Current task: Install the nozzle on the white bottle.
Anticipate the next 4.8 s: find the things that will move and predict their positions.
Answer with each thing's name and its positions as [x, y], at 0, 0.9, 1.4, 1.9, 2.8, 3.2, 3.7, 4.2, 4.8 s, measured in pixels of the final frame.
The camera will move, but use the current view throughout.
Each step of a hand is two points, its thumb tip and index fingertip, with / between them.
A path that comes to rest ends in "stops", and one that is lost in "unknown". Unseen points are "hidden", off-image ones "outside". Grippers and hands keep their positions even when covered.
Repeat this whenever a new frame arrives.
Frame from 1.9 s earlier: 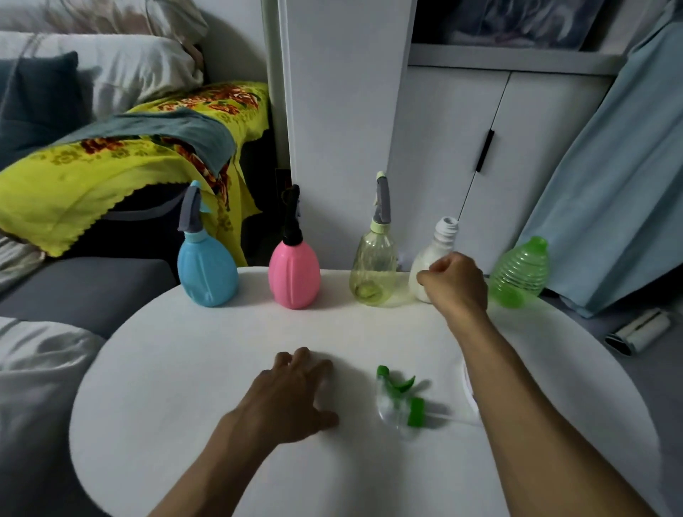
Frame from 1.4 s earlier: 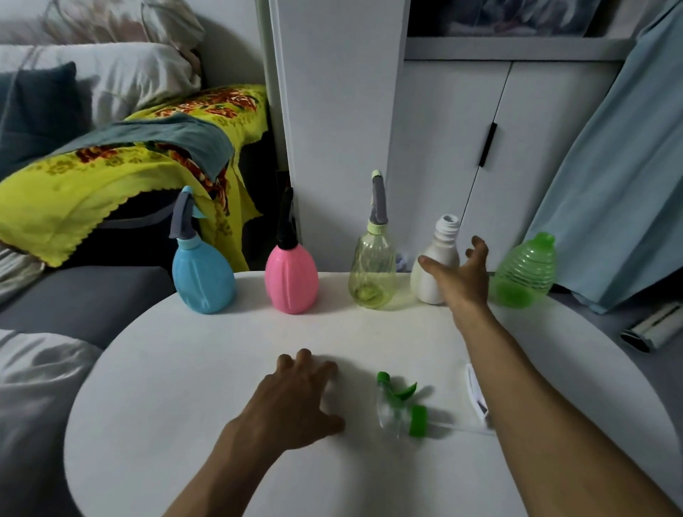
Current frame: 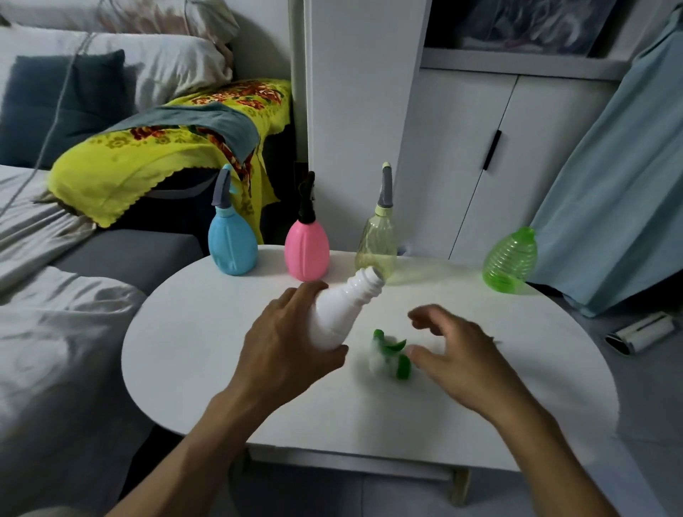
white plastic bottle: [334, 314] [307, 311] [320, 320] [325, 319] [321, 327] [316, 340] [320, 342] stops
clear and green spray nozzle: [388, 357] [555, 236] [541, 242] [459, 265] [407, 297] [402, 341] [411, 341] stops
left hand: [346, 351]/[326, 288] [309, 346]/[297, 289] [322, 355]/[312, 297] [325, 355]/[315, 297] [319, 356]/[318, 302] [305, 371]/[318, 311] stops
right hand: [403, 348]/[402, 315] [534, 248]/[523, 236] [509, 256]/[504, 237] [435, 285]/[428, 261] [376, 314]/[411, 272] [371, 358]/[381, 320] [381, 358]/[394, 322] [380, 355]/[395, 313] [382, 360]/[394, 307]

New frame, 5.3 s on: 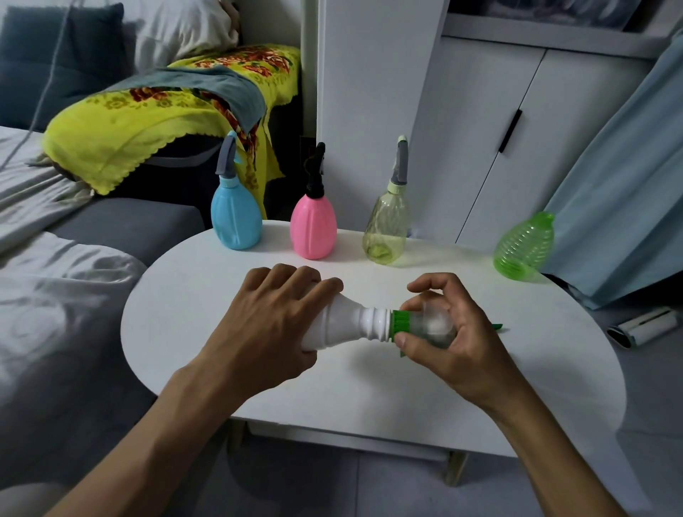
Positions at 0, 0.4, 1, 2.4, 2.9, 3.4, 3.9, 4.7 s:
white plastic bottle: [331, 323] [333, 323] [331, 321] [374, 368] [399, 367] [409, 381] [411, 355] [424, 347]
clear and green spray nozzle: [426, 324] [427, 324] [423, 323] [480, 258] [478, 267] [501, 284] [507, 270] [510, 267]
left hand: [310, 350]/[330, 288] [311, 350]/[332, 289] [312, 349]/[330, 288] [378, 363]/[404, 329] [414, 416]/[415, 352] [418, 422]/[421, 362] [425, 405]/[418, 335] [442, 398]/[418, 320]
right hand: [396, 339]/[409, 290] [398, 335]/[410, 291] [394, 340]/[408, 288] [464, 291]/[420, 264] [438, 293]/[428, 290] [440, 296]/[463, 316] [450, 267]/[460, 290] [444, 276]/[455, 256]

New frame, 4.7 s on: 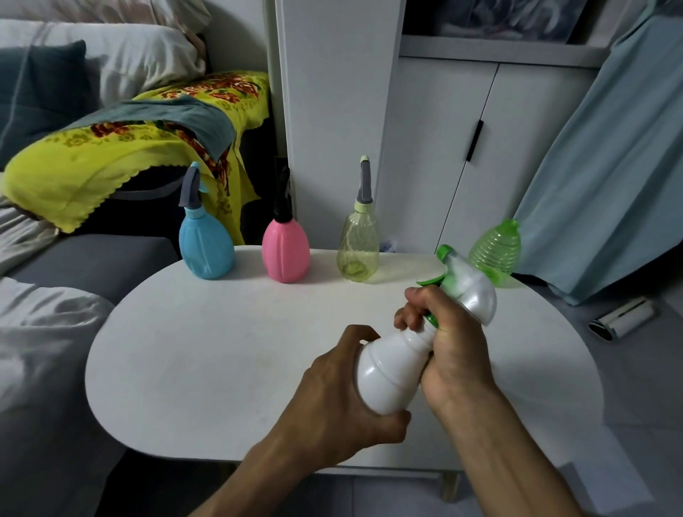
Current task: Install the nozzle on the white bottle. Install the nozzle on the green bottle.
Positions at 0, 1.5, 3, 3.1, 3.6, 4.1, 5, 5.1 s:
white plastic bottle: [388, 372] [425, 260] stops
clear and green spray nozzle: [461, 287] [447, 199] stops
ribbed green bottle: [495, 252] [495, 252] [470, 256] [422, 295] [355, 342] [320, 342] [318, 342] [314, 343]
white and green spray nozzle: hidden [448, 354] [448, 354] [448, 354] [449, 349] [468, 287] [504, 268] [518, 262]
left hand: [413, 422]/[385, 342] [361, 345]/[348, 306] [376, 357]/[347, 284] [411, 382]/[366, 273] [378, 401]/[356, 306] [328, 397]/[322, 303] [316, 390]/[310, 302] [313, 390]/[307, 301]
right hand: [406, 296]/[413, 276] [417, 242]/[443, 231] [455, 279]/[480, 243] [421, 327]/[445, 271] [447, 373]/[452, 359] [466, 304]/[465, 298] [493, 289]/[491, 262] [505, 285]/[501, 259]

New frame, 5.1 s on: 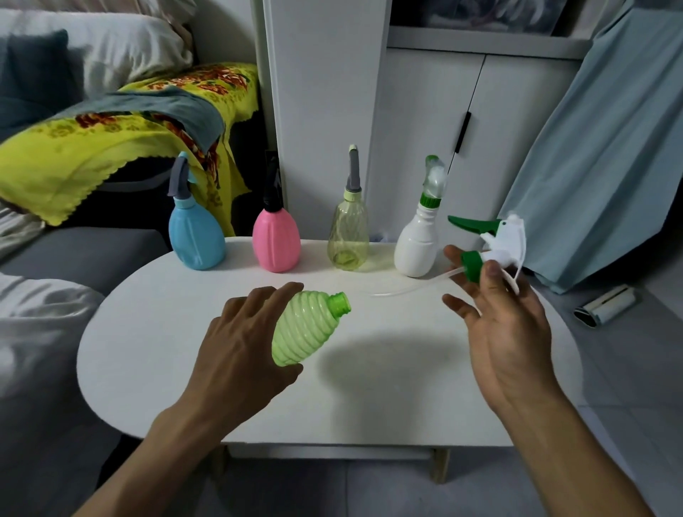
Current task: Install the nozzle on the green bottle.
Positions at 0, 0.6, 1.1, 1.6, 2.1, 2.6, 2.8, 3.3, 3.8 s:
ribbed green bottle: [304, 327] [305, 327] [322, 334] [316, 344] [316, 343] [325, 342] [323, 340] [326, 341] [334, 340]
white and green spray nozzle: [501, 244] [484, 250] [393, 290] [393, 339] [396, 338] [402, 335] [403, 336] [403, 336] [417, 337]
left hand: [304, 372]/[297, 286] [303, 372]/[296, 288] [315, 379]/[323, 293] [302, 385]/[326, 300] [303, 383]/[327, 298] [304, 382]/[331, 299] [305, 380]/[330, 296] [302, 382]/[330, 300] [328, 382]/[335, 303]
right hand: [486, 265]/[483, 241] [474, 270]/[471, 246] [380, 317]/[399, 287] [370, 354]/[373, 320] [363, 353]/[369, 323] [375, 343]/[381, 311] [366, 353]/[379, 305] [367, 352]/[376, 314] [375, 342]/[394, 308]

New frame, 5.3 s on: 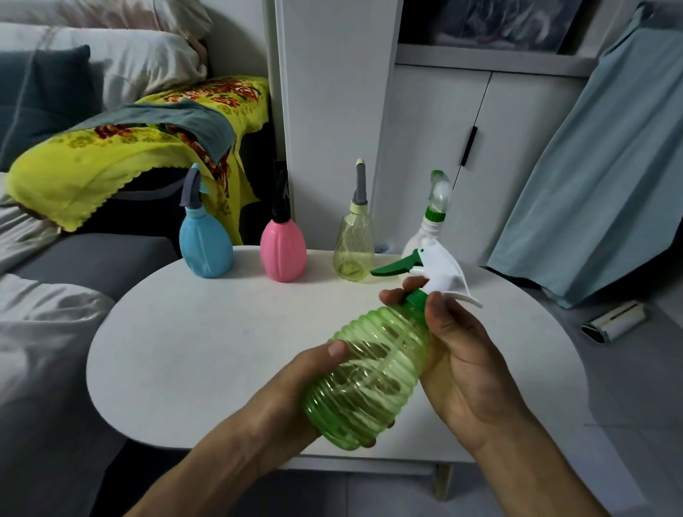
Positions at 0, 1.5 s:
ribbed green bottle: [368, 373] [493, 251]
white and green spray nozzle: [435, 274] [519, 195]
left hand: [354, 359]/[388, 355] [362, 346]/[350, 308]
right hand: [430, 293]/[402, 288] [474, 256]/[512, 236]

